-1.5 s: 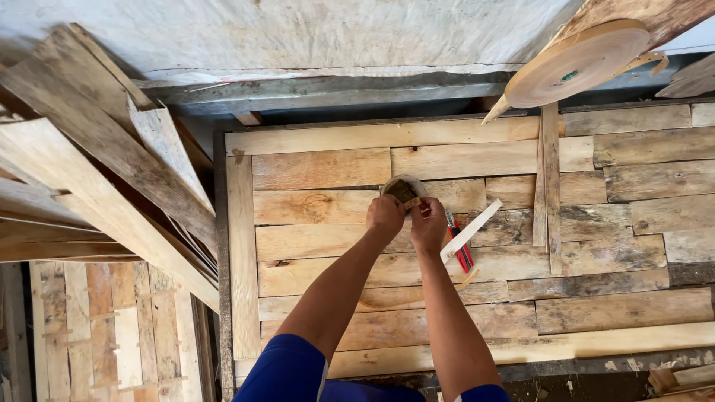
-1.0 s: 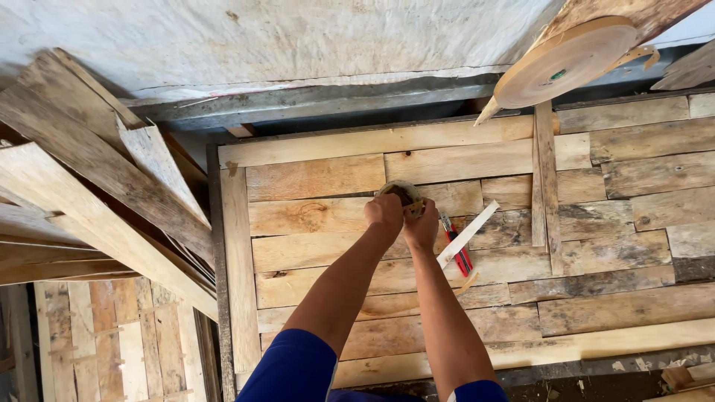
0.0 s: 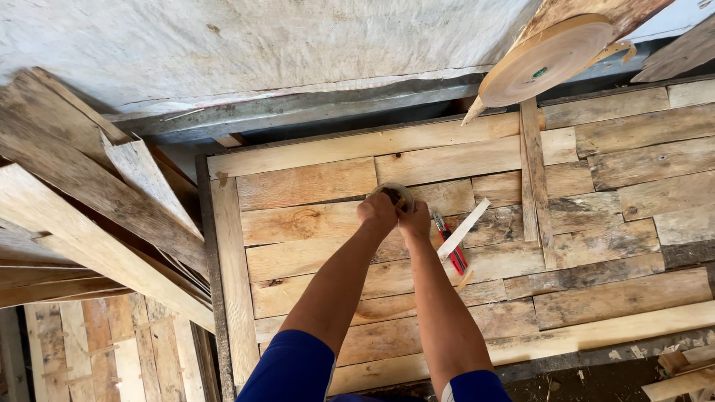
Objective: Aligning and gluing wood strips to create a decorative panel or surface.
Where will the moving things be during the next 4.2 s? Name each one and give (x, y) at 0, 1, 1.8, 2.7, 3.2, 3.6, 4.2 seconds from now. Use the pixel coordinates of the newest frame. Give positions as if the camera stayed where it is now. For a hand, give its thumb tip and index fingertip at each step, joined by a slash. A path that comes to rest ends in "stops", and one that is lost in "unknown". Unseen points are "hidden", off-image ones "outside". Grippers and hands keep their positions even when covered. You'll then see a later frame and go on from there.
plastic cup with sponge: (394, 198) (394, 198) (394, 198) (386, 206) (402, 242) (411, 243) (404, 248)
short brown paper tape piece: (400, 204) (382, 232) (346, 258) (315, 254) (312, 253) (309, 250) (261, 232)
left hand: (394, 215)/(384, 211) (375, 251)/(371, 256) (341, 279)/(337, 280) (316, 275)/(314, 279) (314, 274)/(312, 276) (312, 271)/(309, 272) (267, 251)/(263, 250)
right hand: (391, 207)/(406, 205) (392, 207)/(406, 211) (365, 237)/(365, 231) (367, 226)/(405, 189) (383, 257)/(424, 228) (387, 258)/(427, 230) (344, 236)/(355, 217)

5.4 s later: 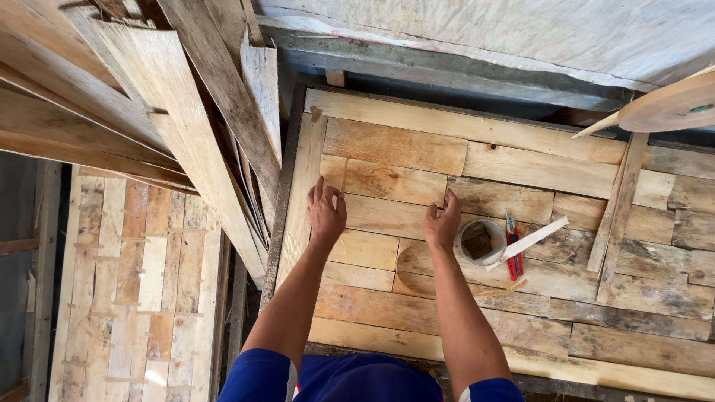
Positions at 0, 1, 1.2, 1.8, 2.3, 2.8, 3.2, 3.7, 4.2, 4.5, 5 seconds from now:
short brown paper tape piece: (344, 178) (350, 174) (352, 173) (353, 175) (350, 178) (364, 190) (365, 180) (367, 175) (369, 174) (368, 172) (358, 161)
left hand: (341, 195)/(338, 193) (341, 193)/(338, 188) (341, 193)/(337, 187) (340, 194)/(337, 189) (341, 193)/(337, 191) (352, 211)/(350, 207) (354, 193)/(351, 187) (353, 190)/(346, 174) (353, 189)/(350, 181) (353, 188)/(349, 177) (347, 184)/(345, 182)

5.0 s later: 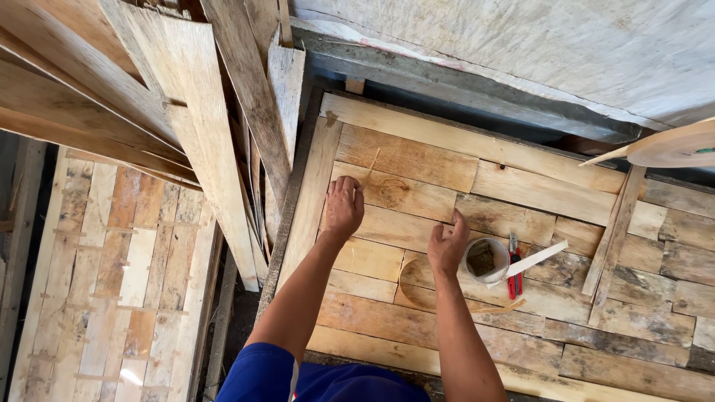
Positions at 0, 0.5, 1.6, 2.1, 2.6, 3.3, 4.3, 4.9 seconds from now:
short brown paper tape piece: (371, 168) (369, 196) (349, 165) (346, 141) stops
left hand: (359, 189)/(357, 187) (355, 212)/(353, 214) (342, 184)/(344, 189) (342, 159)/(346, 166) (340, 156)/(344, 162) stops
right hand: (440, 224)/(456, 210) (391, 190)/(388, 178) (354, 145)/(359, 145) (350, 122)/(354, 121) (353, 119)/(354, 122) (351, 120)/(353, 120) (350, 118)/(361, 109) (347, 124)/(358, 106)

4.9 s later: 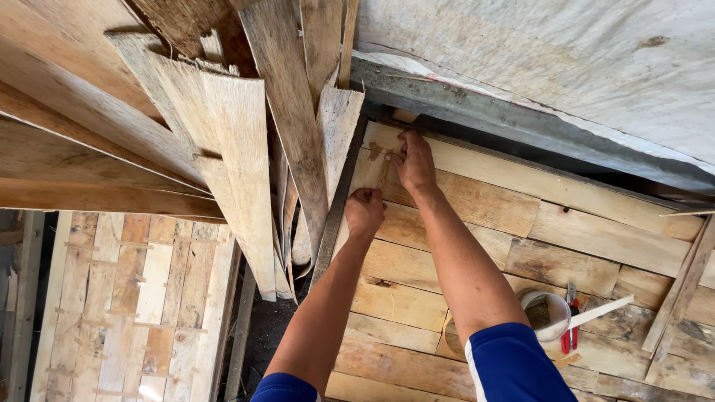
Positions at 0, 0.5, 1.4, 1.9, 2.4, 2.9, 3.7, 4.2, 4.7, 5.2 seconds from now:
left hand: (379, 190)/(380, 195) (379, 189)/(379, 196) (378, 189)/(379, 194) (378, 188)/(378, 194) (375, 196)/(371, 197) (374, 206)/(372, 188) (370, 204)/(370, 188) (372, 212)/(377, 186) stops
right hand: (387, 157)/(401, 138) (388, 151)/(401, 137) (382, 167)/(397, 132) (377, 177)/(394, 135) (379, 175)/(396, 132) (378, 178)/(394, 135) (378, 195)/(392, 141) (385, 154)/(405, 143) (384, 151)/(403, 144) (391, 153)/(403, 141)

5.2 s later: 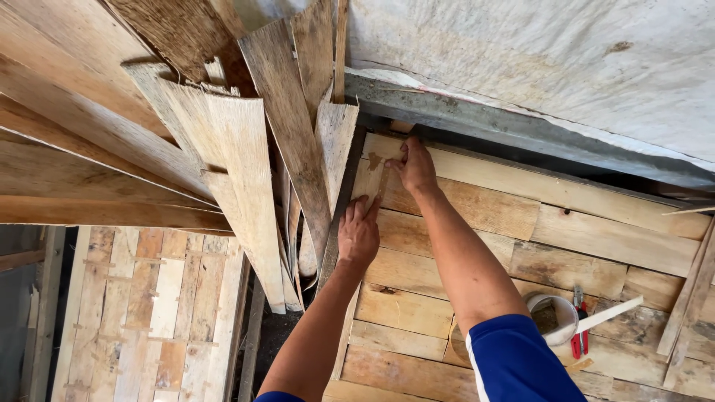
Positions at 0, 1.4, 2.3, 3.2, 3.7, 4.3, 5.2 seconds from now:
long curled brown paper tape strip: (457, 347) (457, 347) (457, 347) (457, 347) (457, 347) (457, 347) (486, 345)
left hand: (371, 222)/(377, 195) (376, 214)/(373, 207) (373, 211)/(372, 207) (356, 263)/(358, 254) (357, 264)/(359, 253) (357, 280)/(357, 270) (430, 316)/(436, 308)
right hand: (390, 162)/(402, 150) (396, 247)/(408, 224) (396, 245)/(405, 223) (392, 246)/(400, 224) (415, 258)/(421, 237) (433, 316)/(440, 306) (467, 339)/(466, 329)

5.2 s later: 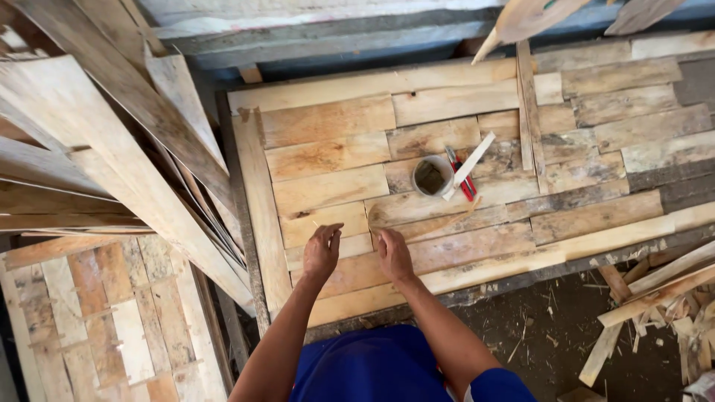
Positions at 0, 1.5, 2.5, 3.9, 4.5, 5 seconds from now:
long curled brown paper tape strip: (382, 229) (400, 214) (396, 239) (393, 289) stops
short brown paper tape piece: hidden hidden hidden (433, 212) (444, 202) (441, 184)
left hand: (338, 232)/(341, 225) (391, 233)/(388, 235) (401, 239)/(396, 242) (383, 220)/(386, 224) (418, 244)/(419, 250) (422, 199)/(416, 201)
right hand: (381, 240)/(377, 232) (424, 205)/(432, 212) (406, 238)/(405, 236) (433, 194)/(425, 195) (456, 177)/(441, 179) (475, 174)/(465, 171)

